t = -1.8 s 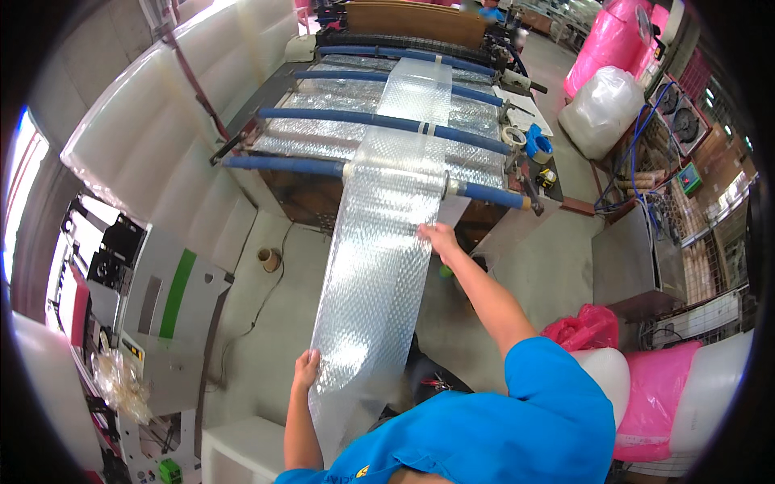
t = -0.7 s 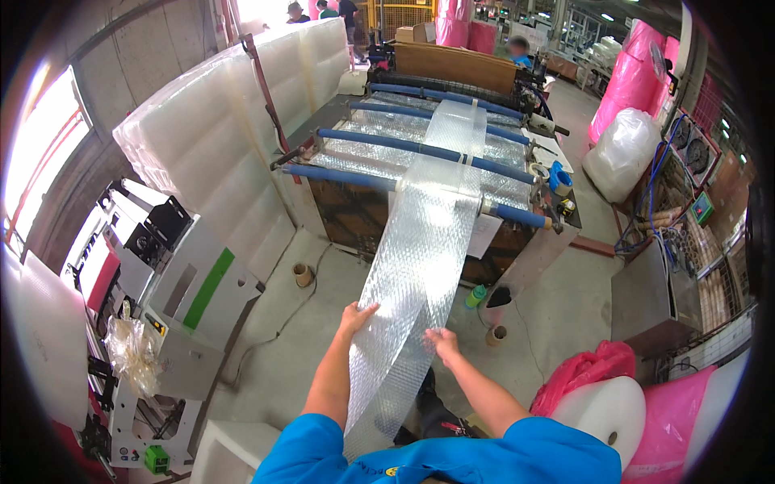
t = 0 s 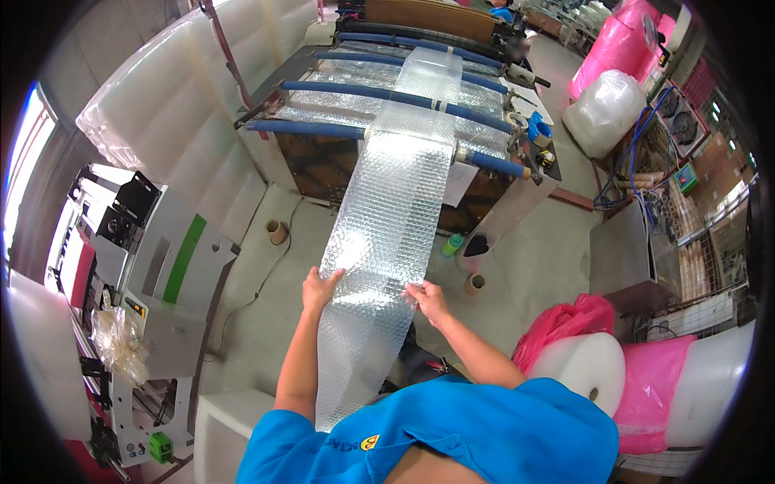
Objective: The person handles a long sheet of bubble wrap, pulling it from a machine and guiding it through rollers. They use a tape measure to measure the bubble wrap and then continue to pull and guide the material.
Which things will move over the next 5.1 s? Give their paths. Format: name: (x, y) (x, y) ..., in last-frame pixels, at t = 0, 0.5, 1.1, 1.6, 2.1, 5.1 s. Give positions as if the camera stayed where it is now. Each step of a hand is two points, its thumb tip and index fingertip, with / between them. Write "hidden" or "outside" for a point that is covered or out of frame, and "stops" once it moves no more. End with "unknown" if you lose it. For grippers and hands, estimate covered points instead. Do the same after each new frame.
long clear bubble wrap sheet: (387, 230) (377, 239) (380, 244) (390, 243) (397, 224) (386, 215)
left hand: (339, 273)/(321, 273) (344, 303)/(336, 288) (336, 309)/(328, 306) (345, 313)/(338, 316) (359, 271)/(350, 276) (350, 235)/(340, 238)
right hand: (409, 285)/(407, 288) (401, 285)/(405, 278) (395, 300)/(393, 296) (398, 304)/(399, 306) (408, 260)/(409, 262) unknown

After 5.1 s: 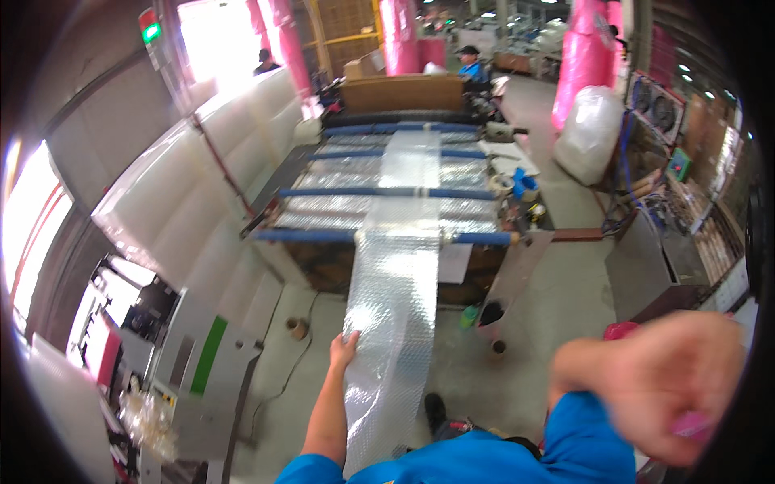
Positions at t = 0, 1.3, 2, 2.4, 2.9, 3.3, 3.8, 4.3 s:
long clear bubble wrap sheet: (391, 309) (392, 297) (392, 305) (397, 305) (397, 288) (397, 291) (392, 313) (384, 336)
left hand: (359, 332)/(351, 334) (362, 304)/(357, 312) (366, 341)/(357, 347) (366, 347)/(359, 350) (373, 289)/(359, 293) (373, 353)/(363, 358) (352, 395)/(342, 395) (351, 394)/(342, 394)

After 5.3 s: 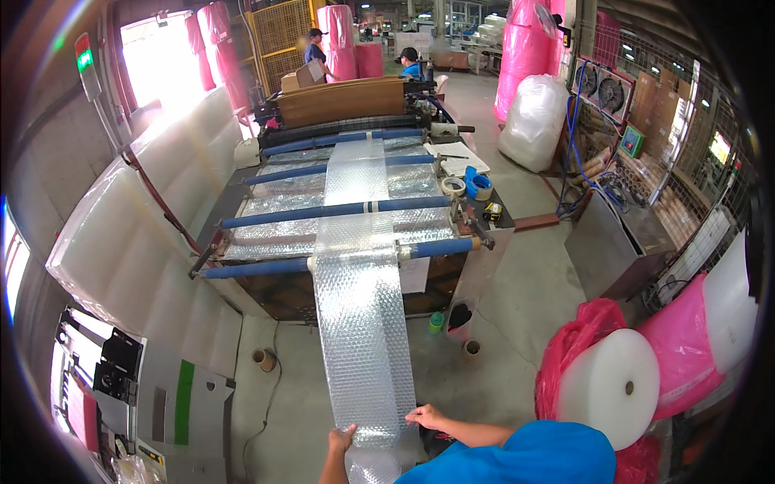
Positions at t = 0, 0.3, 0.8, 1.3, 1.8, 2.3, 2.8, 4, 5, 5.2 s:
long clear bubble wrap sheet: (363, 327) (363, 324) (359, 322) (364, 336) (359, 342) (360, 342) (362, 320) (366, 326) (365, 346) (359, 343)
left hand: (355, 423)/(340, 430) (352, 388)/(335, 393) (344, 360)/(332, 366) (341, 409)/(323, 410) (337, 422)/(329, 418) (351, 422)/(326, 423) (356, 425)/(343, 429) (346, 362)/(336, 368) (353, 411)/(345, 408) (351, 415)/(341, 414)
right hand: (406, 414)/(408, 416) (403, 378)/(405, 381) (395, 330)/(395, 332) (404, 405)/(406, 407) (400, 409)/(399, 411) (398, 412)/(398, 411) (402, 415)/(404, 417) (399, 378)/(398, 380) unknown

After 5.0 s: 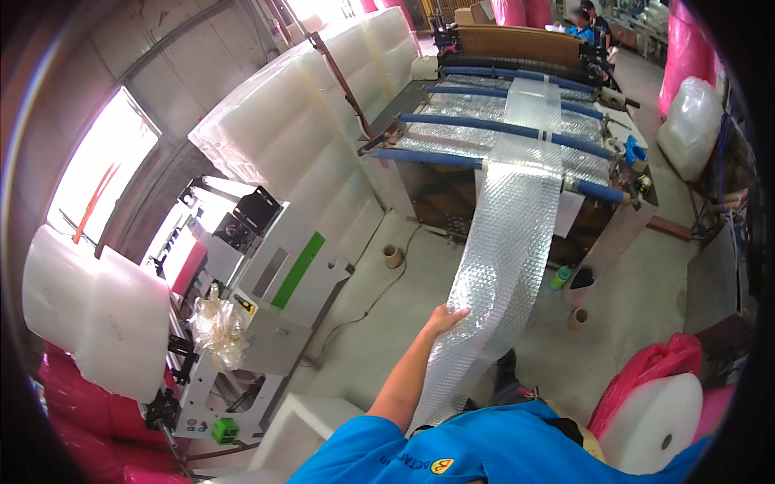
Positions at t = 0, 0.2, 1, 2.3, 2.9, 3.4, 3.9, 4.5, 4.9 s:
long clear bubble wrap sheet: (503, 254) (498, 251) (503, 243) (501, 250) (496, 259) (501, 257) (507, 233) (505, 238) (499, 244)
left hand: (468, 311)/(459, 310) (464, 315)/(453, 315) (465, 304)/(454, 305) (449, 348)/(437, 353) (443, 348)/(435, 349) (443, 346)/(438, 350) (448, 340)/(444, 350) (464, 284)/(456, 298) (459, 317)/(443, 317)

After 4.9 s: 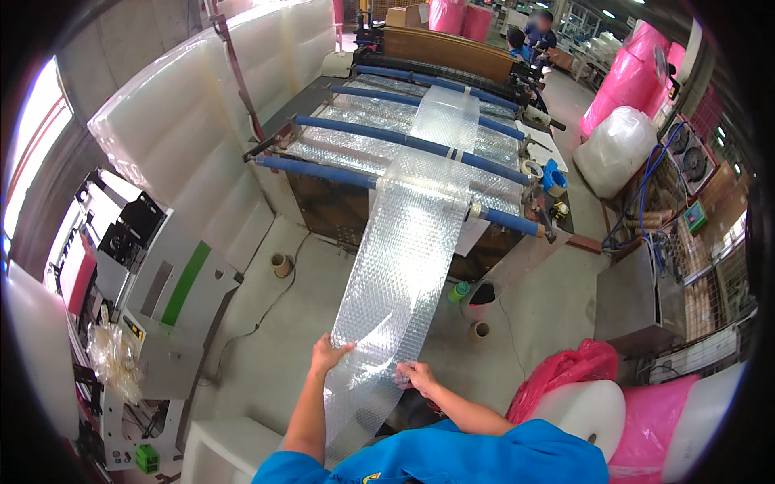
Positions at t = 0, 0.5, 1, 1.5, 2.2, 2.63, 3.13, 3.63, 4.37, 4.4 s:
long clear bubble wrap sheet: (396, 269) (388, 296) (385, 301) (394, 281) (397, 263) (402, 261) (393, 279) (386, 296) (387, 275) (389, 272)
left hand: (352, 347)/(335, 344) (344, 374)/(333, 368) (343, 392)/(327, 379) (343, 391)/(322, 385) (360, 333)/(337, 340) (368, 317)/(352, 321) (343, 373)/(330, 374) (318, 386)/(311, 385) (316, 376)/(311, 369) (318, 377)/(312, 369)
right hand: (402, 363)/(400, 365) (399, 381)/(396, 384) (402, 383)/(400, 385) (395, 382)/(394, 385) (410, 328)/(407, 332) (421, 307)/(417, 309) (393, 378)/(392, 378) (397, 384)/(395, 383) (387, 375)/(388, 374) (388, 376)/(389, 376)

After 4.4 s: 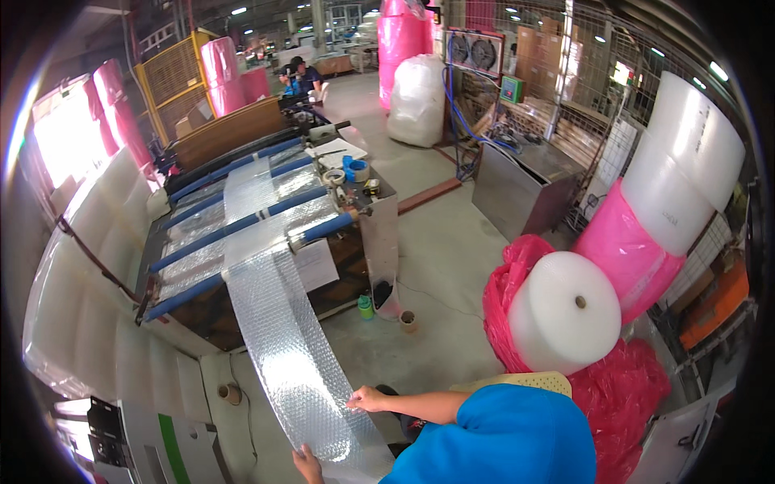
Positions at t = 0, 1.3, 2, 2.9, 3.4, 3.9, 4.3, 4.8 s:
long clear bubble wrap sheet: (281, 333) (289, 318) (293, 355) (298, 355) (292, 333) (289, 319) (293, 331) (291, 358)
left hand: (304, 447)/(297, 445) (309, 402)/(304, 415) (297, 433)/(296, 437) (307, 433)/(302, 436) (300, 403)/(295, 408) (287, 366)/(285, 374) (302, 398)/(295, 401) (311, 437)/(300, 437)
right hand: (347, 406)/(350, 405) (337, 366)/(340, 366) (346, 396)/(349, 396) (351, 397)/(354, 399) (338, 368)/(341, 373) (317, 321)/(319, 325) (343, 382)/(346, 382) (355, 402)/(358, 406)

